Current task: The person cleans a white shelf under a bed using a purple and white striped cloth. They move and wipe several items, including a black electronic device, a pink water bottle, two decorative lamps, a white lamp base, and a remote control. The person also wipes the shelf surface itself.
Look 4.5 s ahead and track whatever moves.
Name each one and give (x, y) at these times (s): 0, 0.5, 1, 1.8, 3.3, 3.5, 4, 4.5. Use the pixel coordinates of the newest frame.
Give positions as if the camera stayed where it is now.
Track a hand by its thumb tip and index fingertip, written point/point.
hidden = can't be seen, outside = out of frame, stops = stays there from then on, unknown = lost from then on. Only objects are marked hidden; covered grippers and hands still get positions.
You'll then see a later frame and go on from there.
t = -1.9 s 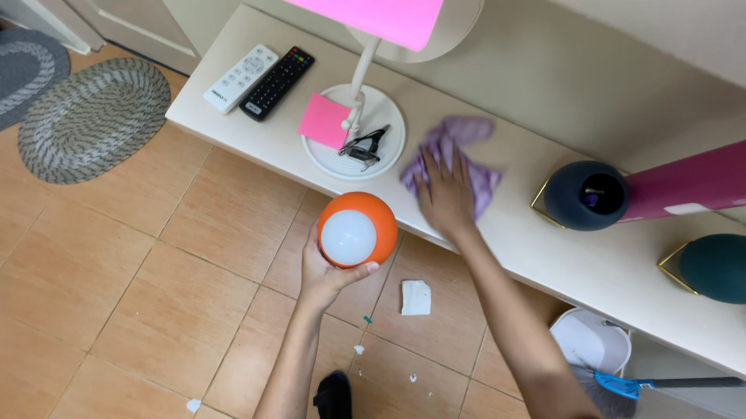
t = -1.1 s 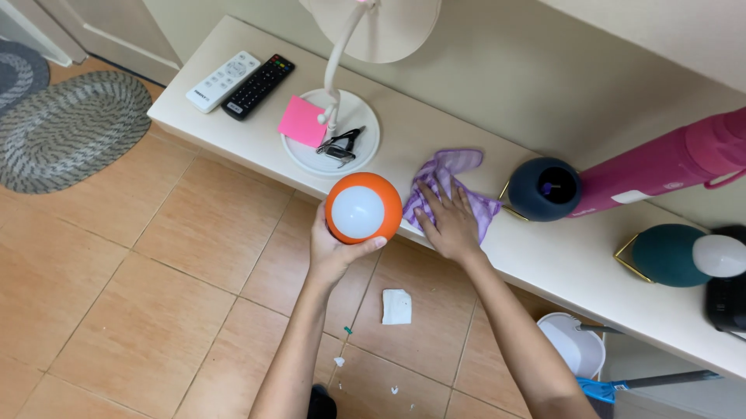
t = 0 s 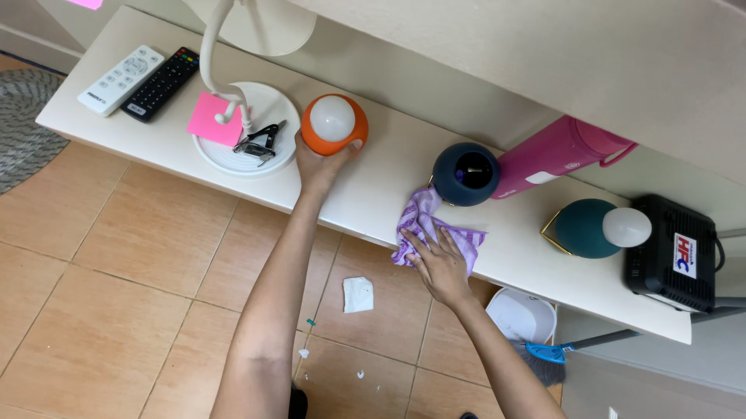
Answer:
purple and white striped cloth: (434, 233) (433, 233) (371, 195) (360, 198) (314, 206) (228, 212) (217, 202) (225, 245)
black strap keychain with fob: (261, 142) (261, 142) (261, 142) (261, 142) (213, 143) (215, 158) (214, 211) (212, 263)
left hand: (358, 141)/(317, 120) (367, 143)/(316, 117) (300, 176)/(289, 165) (211, 145)/(201, 151) (214, 172)/(216, 167) (216, 229)/(222, 217) (217, 237)/(223, 222) (211, 263)/(222, 264)
right hand: (406, 256)/(404, 230) (404, 255)/(403, 229) (344, 230)/(340, 199) (329, 225)/(323, 194) (308, 207)/(320, 197) (229, 219)/(244, 196) (218, 188)/(230, 198) (232, 230)/(232, 240)

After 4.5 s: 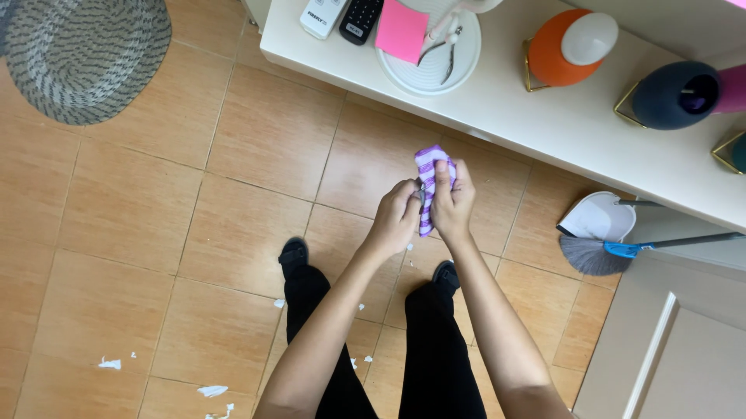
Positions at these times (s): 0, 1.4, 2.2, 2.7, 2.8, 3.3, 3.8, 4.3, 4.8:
purple and white striped cloth: (431, 177) outside outside (691, 143) (690, 147) (685, 148) (711, 143) (724, 152) (672, 165)
black strap keychain with fob: (418, 194) (676, 114) outside outside outside outside (419, 1) (411, 68) (483, 129)
left hand: (415, 194)/(420, 194) outside outside outside outside outside outside outside outside
right hand: (443, 162)/(435, 171) outside outside outside outside/(741, 62) outside outside outside outside/(741, 92)

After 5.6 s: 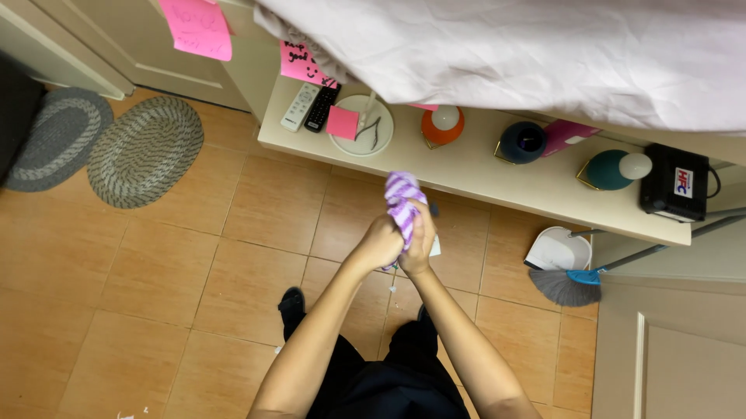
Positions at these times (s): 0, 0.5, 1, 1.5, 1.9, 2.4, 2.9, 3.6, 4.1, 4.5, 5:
purple and white striped cloth: (402, 204) (368, 245) (389, 231) (416, 205) (380, 207) (361, 210) (410, 210) (458, 243) (431, 227) (408, 227) (418, 226)
black strap keychain with fob: (431, 209) (413, 205) (395, 201) (378, 196) (321, 194) (351, 212) (406, 205) (413, 149) (418, 151) stops
left hand: (409, 214)/(413, 220) (412, 202)/(417, 212) (345, 174)/(356, 172) (316, 189)/(330, 193) (380, 202)/(376, 184) (357, 216)/(358, 201) (399, 194)/(406, 174) (420, 135)/(416, 137) (407, 155)/(404, 130) (383, 146)/(380, 141) (380, 139)/(380, 143)
right hand: (420, 219)/(403, 203) (407, 220)/(392, 213) (386, 209)/(384, 205) (414, 179)/(408, 185) (385, 185)/(381, 186) (353, 192)/(359, 198) (416, 188)/(406, 182) (459, 227)/(462, 225) (431, 211)/(432, 209) (407, 212)/(408, 211) (436, 210)/(424, 214)

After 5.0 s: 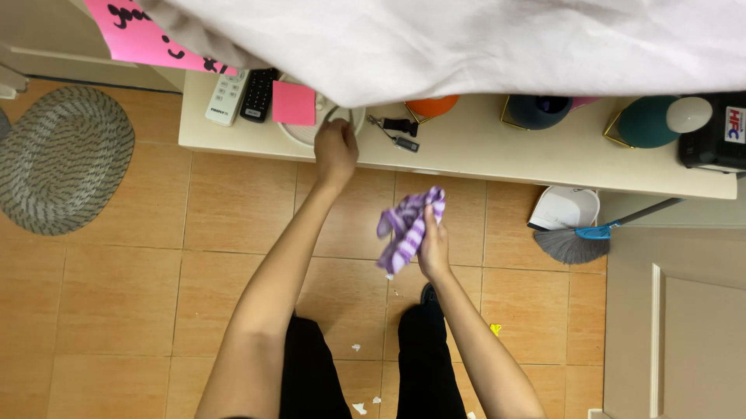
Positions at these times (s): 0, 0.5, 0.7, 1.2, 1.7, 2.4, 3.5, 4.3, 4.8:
purple and white striped cloth: (408, 229) (416, 217) (439, 229) (468, 274) (431, 277) (420, 282) (496, 184) (362, 171) (347, 173)
metal cuticle nipper: (340, 116) (418, 189) (433, 209) (447, 245) (408, 288) (387, 275) (464, 141) stops
left hand: (348, 129)/(348, 134) (401, 210)/(411, 203) (429, 228)/(426, 221) (446, 253)/(442, 240) (417, 286)/(413, 265) (390, 269)/(411, 250) (465, 152)/(443, 146) (327, 169)/(324, 162) (331, 156)/(330, 159)
right hand: (428, 210)/(414, 213) (425, 196)/(420, 193) (441, 208)/(434, 216) (467, 256)/(460, 252) (431, 291)/(416, 263) (423, 280)/(412, 267) (509, 157)/(510, 144) (353, 168)/(356, 139) (352, 178)/(350, 161)

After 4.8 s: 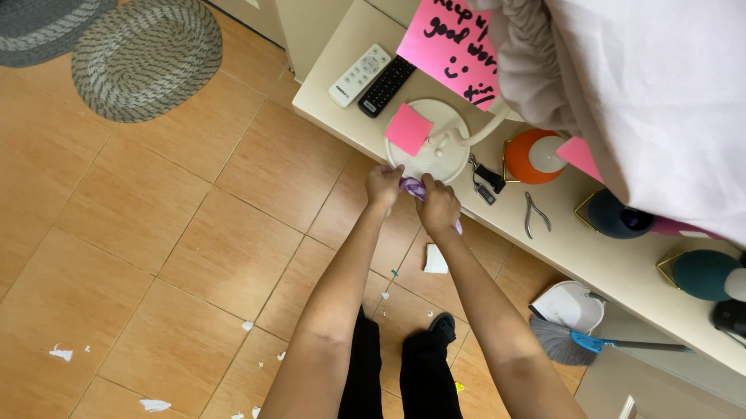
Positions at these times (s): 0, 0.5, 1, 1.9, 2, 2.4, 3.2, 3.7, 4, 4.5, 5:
purple and white striped cloth: (415, 189) (429, 200) (410, 209) (382, 220) (375, 214) (381, 216) (367, 238) (393, 237) (408, 238) (408, 209) (407, 189)
round white lamp base: (428, 141) (417, 150) (392, 157) (355, 204) (356, 204) (361, 208) (350, 230) (369, 216) (350, 219) (324, 240) (326, 235)
white lamp head with ears and gooseneck: (495, 114) (481, 125) (449, 100) (443, 190) (442, 194) (450, 196) (438, 196) (504, 194) (490, 162) (446, 130) (447, 122)
small blank pink sticky note: (408, 129) (396, 140) (369, 150) (342, 185) (343, 185) (345, 188) (350, 196) (366, 192) (374, 189) (387, 186) (387, 186)
left hand: (403, 165)/(398, 167) (395, 179)/(390, 166) (373, 192)/(368, 177) (342, 230)/(337, 216) (343, 230)/(338, 215) (349, 233)/(341, 218) (325, 221)/(329, 210) (342, 220)/(335, 217) (325, 228)/(319, 224) (300, 253)/(293, 251) (303, 252)/(295, 248)
right hand: (417, 195)/(424, 178) (421, 185)/(441, 163) (399, 192)/(407, 172) (378, 220)/(366, 199) (378, 219)/(366, 199) (371, 222)/(371, 201) (374, 238)/(358, 227) (404, 242)/(385, 225) (405, 235)/(395, 217) (388, 193)/(391, 180) (394, 165)/(397, 153)

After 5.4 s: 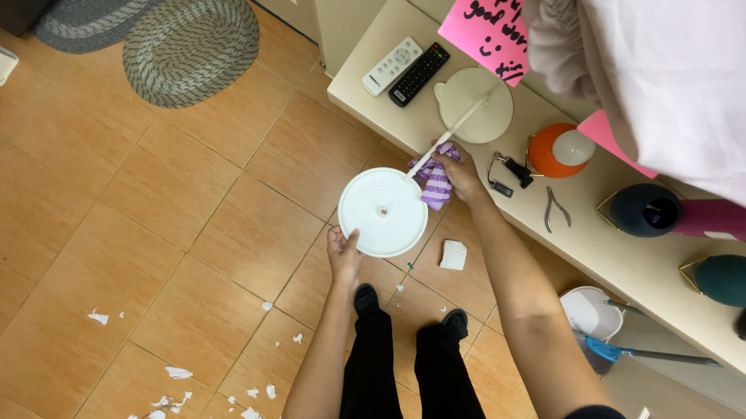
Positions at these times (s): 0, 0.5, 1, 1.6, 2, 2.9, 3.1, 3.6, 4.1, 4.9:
purple and white striped cloth: (435, 178) (431, 198) (386, 217) (443, 328) (510, 324) outside outside outside outside outside
round white lamp base: (382, 212) (354, 216) (373, 241) (438, 309) (479, 381) outside outside outside outside outside
left hand: (358, 231)/(349, 227) (338, 234)/(330, 233) (363, 267)/(358, 260) (401, 351)/(399, 332) (425, 404)/(425, 383) outside outside outside outside outside
right hand: (431, 156)/(430, 145) (447, 178)/(458, 176) (375, 221)/(388, 215) (438, 383)/(427, 363) (488, 347)/(476, 317) outside outside/(386, 400) outside outside outside

